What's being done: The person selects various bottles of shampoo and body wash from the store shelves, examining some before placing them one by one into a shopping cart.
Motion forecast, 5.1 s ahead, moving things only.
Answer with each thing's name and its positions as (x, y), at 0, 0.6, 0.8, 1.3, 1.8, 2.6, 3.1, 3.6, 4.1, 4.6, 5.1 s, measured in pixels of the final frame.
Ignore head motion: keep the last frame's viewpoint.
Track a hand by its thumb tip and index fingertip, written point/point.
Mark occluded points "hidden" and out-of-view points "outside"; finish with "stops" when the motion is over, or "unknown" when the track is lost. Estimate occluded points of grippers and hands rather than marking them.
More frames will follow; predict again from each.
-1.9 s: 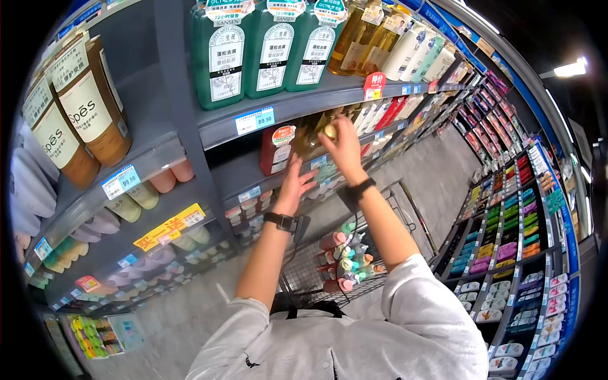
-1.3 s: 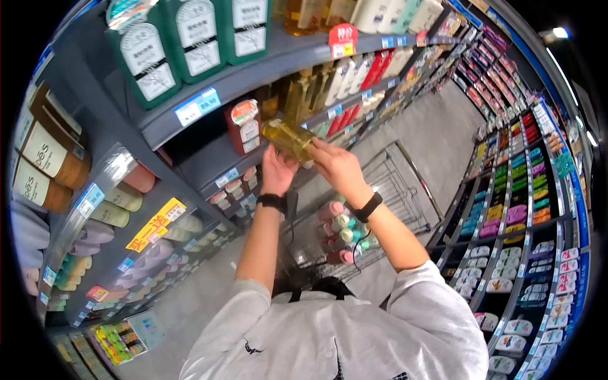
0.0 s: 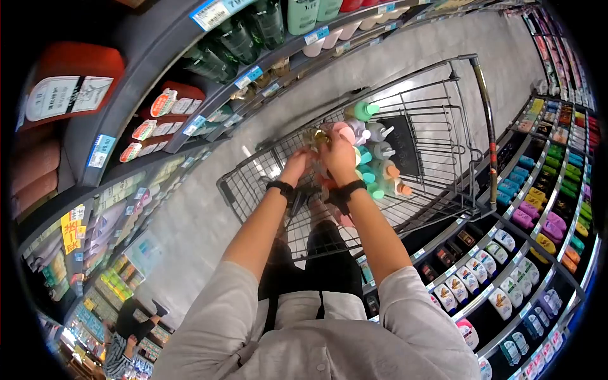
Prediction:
amber bottle with gold pump: (318, 142) (434, 102) stops
amber bottle with gold pump: outside outside outside outside hidden hidden (444, 146) (412, 165) (414, 158) (421, 159) (421, 159)
left hand: (307, 151)/(310, 142) (207, 196)/(215, 193) (223, 191)/(232, 186) (237, 180)/(248, 170) (111, 59)/(138, 20) (148, 10)/outside (427, 128)/(415, 122) (404, 151)/(400, 151) (414, 152)/(411, 159) (391, 134)/(381, 136) (332, 3)/outside
right hand: (323, 140)/(331, 132) (351, 251)/(356, 241) (359, 249)/(363, 237) (375, 173)/(370, 160) unknown

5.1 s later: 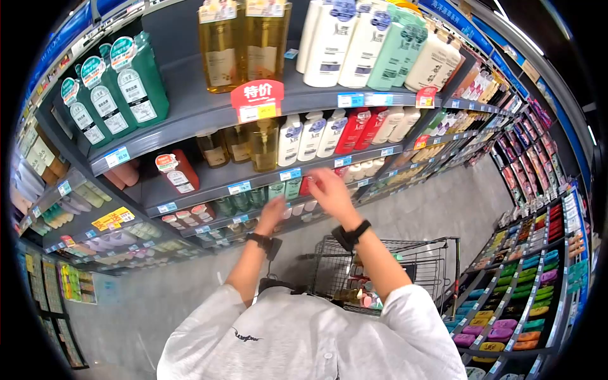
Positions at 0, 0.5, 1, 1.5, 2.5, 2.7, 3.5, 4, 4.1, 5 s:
amber bottle with gold pump: (264, 145) (258, 147) (255, 159) (335, 234) (350, 277) stops
white Slek pump bottle: (289, 141) (289, 141) (289, 141) (289, 141) (289, 141) (289, 141) (289, 141) (293, 148) (301, 150) (361, 261)
left hand: (282, 199)/(284, 195) (256, 170)/(250, 162) (253, 177)/(259, 171) (307, 224)/(319, 230) (350, 274)/(347, 279) (338, 261)/(338, 265) (291, 162)/(282, 157) (283, 170)/(283, 166) (282, 173)/(290, 168) (352, 258)/(349, 263)
right hand: (313, 183)/(313, 171) (258, 132)/(269, 121) (264, 164)/(258, 135) (354, 235)/(359, 217) (357, 281)/(359, 274) (357, 277)/(360, 270) (305, 128)/(295, 113) (308, 143)/(305, 134) (318, 148)/(322, 136) (365, 259)/(370, 253)

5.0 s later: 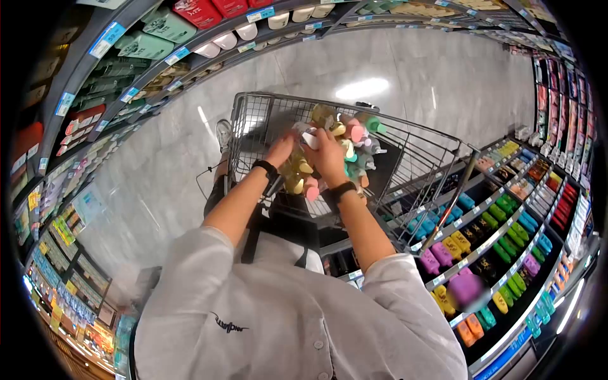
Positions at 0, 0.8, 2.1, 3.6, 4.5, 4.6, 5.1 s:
wire shopping cart: (347, 160) (347, 160) (347, 160) (347, 160) (353, 153) (344, 143) (351, 143)
white Slek pump bottle: (306, 137) hidden (318, 129) stops
white Slek pump bottle: hidden hidden (133, 73) (311, 142) stops
left hand: (292, 129)/(293, 132) (209, 108)/(225, 107) (120, 73)/(143, 53) (248, 152)/(261, 154) (245, 205)/(243, 195) (251, 197)/(249, 185) (267, 218)/(260, 206)
right hand: (305, 144)/(315, 133) (258, 125)/(261, 112) (52, 143)/(49, 75) (321, 199)/(325, 194) (412, 239)/(416, 239) (408, 228)/(415, 231) (420, 221)/(428, 224)

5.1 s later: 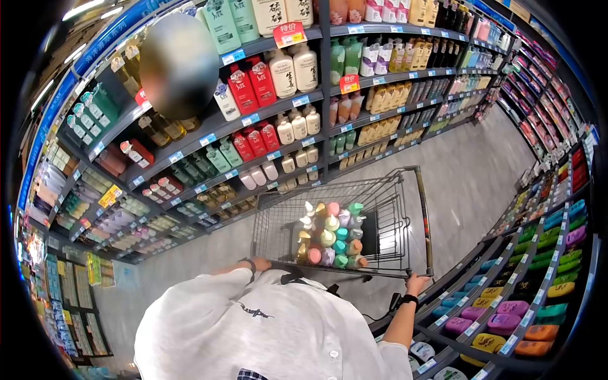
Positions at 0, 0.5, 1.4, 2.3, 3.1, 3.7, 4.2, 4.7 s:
wire shopping cart: (337, 226) (335, 204) stops
red Slek pump bottle: (242, 90) (242, 90) (238, 93) (275, 175) (296, 231) stops
left hand: (271, 264)/(269, 261) (250, 234)/(253, 233) (227, 130)/(236, 129) (276, 178)/(283, 179) (292, 229)/(296, 232) (248, 214)/(255, 219) (245, 203)/(250, 205) (275, 107)/(279, 108)
right hand: (415, 271)/(429, 274) (376, 248)/(391, 245) (235, 73)/(244, 70) (271, 160)/(278, 142) (299, 233)/(298, 231) (309, 235)/(310, 230) (335, 204)/(336, 199) (286, 63)/(290, 52)

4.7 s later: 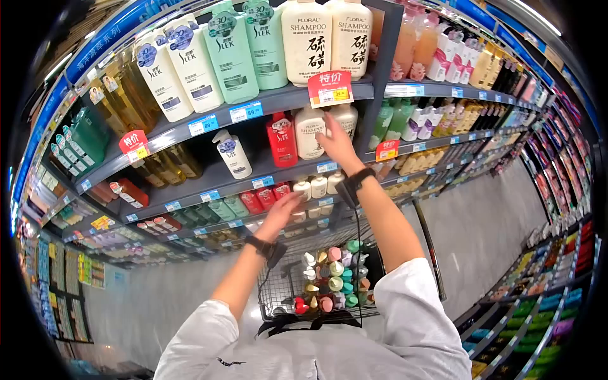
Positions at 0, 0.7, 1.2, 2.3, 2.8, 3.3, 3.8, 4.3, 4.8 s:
cream shampoo pump bottle: (310, 133) (312, 141) (308, 236) (299, 284) stops
cream shampoo pump bottle: (345, 122) (345, 122) (345, 122) (345, 122) (345, 122) (338, 131) (331, 142) (299, 237) (294, 264)
left hand: (296, 197)/(301, 191) (301, 162)/(313, 157) (271, 236)/(285, 236) (282, 284)/(287, 289) (255, 229)/(264, 226) (318, 171)/(318, 160) (329, 152)/(314, 134) (272, 238)/(279, 236) (276, 259)/(279, 260)
right hand: (318, 132)/(325, 114) (311, 137)/(318, 123) (286, 239)/(297, 223) (293, 284)/(299, 278) (345, 148)/(349, 138) (342, 111)/(349, 104) (329, 140)/(334, 124) (290, 229)/(294, 218) (280, 260)/(285, 252)

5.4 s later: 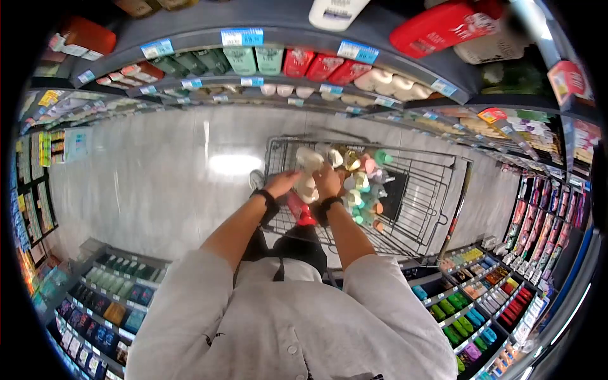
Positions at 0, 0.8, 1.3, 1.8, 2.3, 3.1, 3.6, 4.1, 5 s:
wire shopping cart: (359, 195) (371, 192) (371, 196) (381, 202) (396, 197) (428, 206) (437, 201) (455, 197) (502, 214)
left hand: (298, 170)/(297, 171) (274, 166)/(275, 166) (267, 180)/(271, 181) (307, 238)/(297, 235) (326, 230)/(322, 228) (366, 228)/(357, 225) (391, 228)/(386, 211) (417, 209)/(410, 207) (506, 127)/(504, 127)
right hand: (314, 169)/(322, 161) (413, 260)/(415, 258) (445, 232)/(452, 230) (455, 223)/(456, 221) (457, 233)/(454, 235) (462, 255)/(461, 257) (447, 245)/(457, 241) (511, 178)/(511, 170) (539, 126)/(544, 118)

